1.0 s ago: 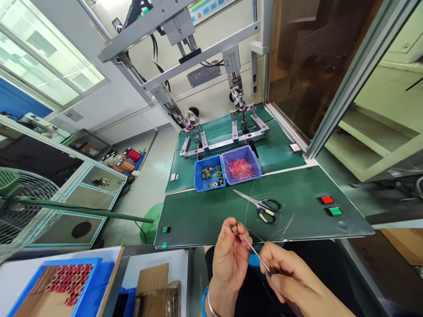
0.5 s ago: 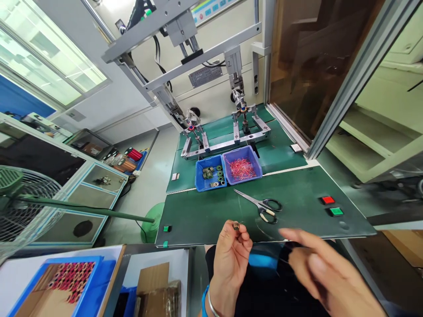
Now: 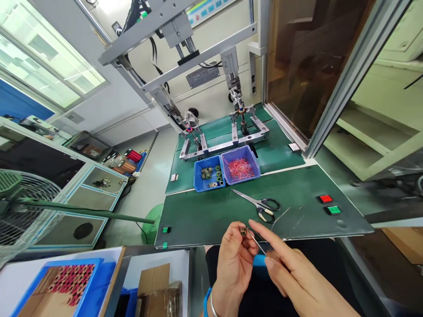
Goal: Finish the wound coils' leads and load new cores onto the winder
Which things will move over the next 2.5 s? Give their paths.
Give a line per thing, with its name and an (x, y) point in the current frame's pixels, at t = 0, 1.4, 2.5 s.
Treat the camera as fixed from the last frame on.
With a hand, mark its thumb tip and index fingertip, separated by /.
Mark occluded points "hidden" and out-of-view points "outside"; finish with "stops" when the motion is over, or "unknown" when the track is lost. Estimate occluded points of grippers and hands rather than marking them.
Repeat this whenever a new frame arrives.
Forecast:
small screwdriver: (262, 249) (305, 251) (242, 230)
thin wire strand: (274, 222) (266, 232) hidden
right hand: (267, 253)/(252, 223) (280, 238)/(277, 242) (256, 252)/(269, 270)

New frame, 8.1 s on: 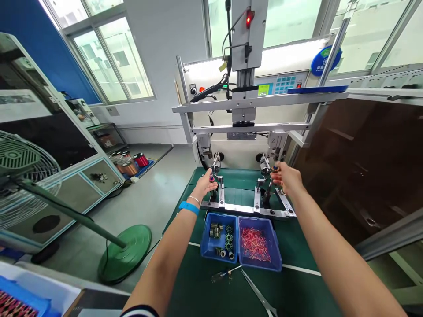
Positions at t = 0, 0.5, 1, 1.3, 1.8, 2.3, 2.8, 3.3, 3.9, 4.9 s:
red wound coil: (211, 178) (212, 181) (203, 296) stops
copper wound coil: (275, 171) outside stops
green unwound stator core: hidden hidden hidden hidden (227, 237) (238, 239) (273, 173) (273, 172) (271, 181) (270, 182)
green unwound stator core: hidden hidden hidden hidden hidden (218, 232) (220, 233) (226, 229) (224, 226) (211, 176)
left hand: (212, 169)/(214, 173) (209, 170)/(215, 176) (203, 309)/(209, 296) (204, 272)/(211, 258) (216, 248)/(217, 251) (222, 250)/(220, 252) (219, 240)/(223, 226) (229, 232)/(229, 221) (231, 232)/(229, 217) (214, 173)/(213, 172)
right hand: (275, 161)/(271, 167) outside (229, 248)/(227, 253) (222, 246)/(223, 242) (233, 240)/(228, 238) (241, 246)/(228, 239) (271, 171)/(273, 166) (268, 173)/(269, 169) (268, 183)/(271, 180) (268, 185)/(271, 182)

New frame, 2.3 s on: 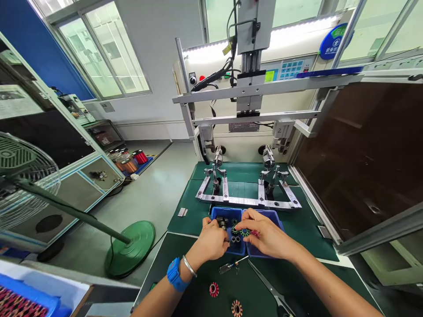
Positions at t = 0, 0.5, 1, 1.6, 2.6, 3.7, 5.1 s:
green unwound stator core: (245, 232) (277, 166) (276, 165) (274, 174) stops
green unwound stator core: (223, 226) (225, 227) (232, 223) (230, 220) (213, 171) (213, 170) (216, 172)
left hand: (228, 243)/(226, 246) (225, 234)/(228, 220) (236, 226)/(235, 215) (238, 226)/(234, 211) (216, 168)/(214, 166) (218, 177)/(216, 173) (216, 168)/(213, 168)
right hand: (248, 239)/(235, 233) (275, 163)/(276, 158) (271, 165)/(272, 161) (271, 176)/(273, 173) (271, 178)/(274, 175) (271, 178)/(273, 176) (274, 163)/(277, 163)

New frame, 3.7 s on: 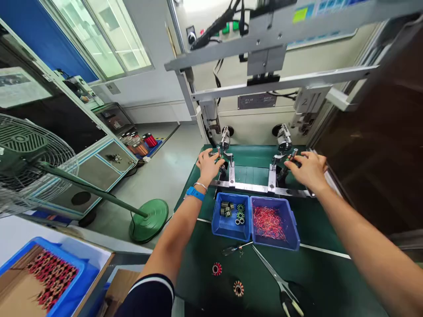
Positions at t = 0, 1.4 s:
left hand: (224, 161)/(222, 157) (222, 151)/(219, 151)
right hand: (287, 163)/(289, 161) (294, 146)/(297, 146)

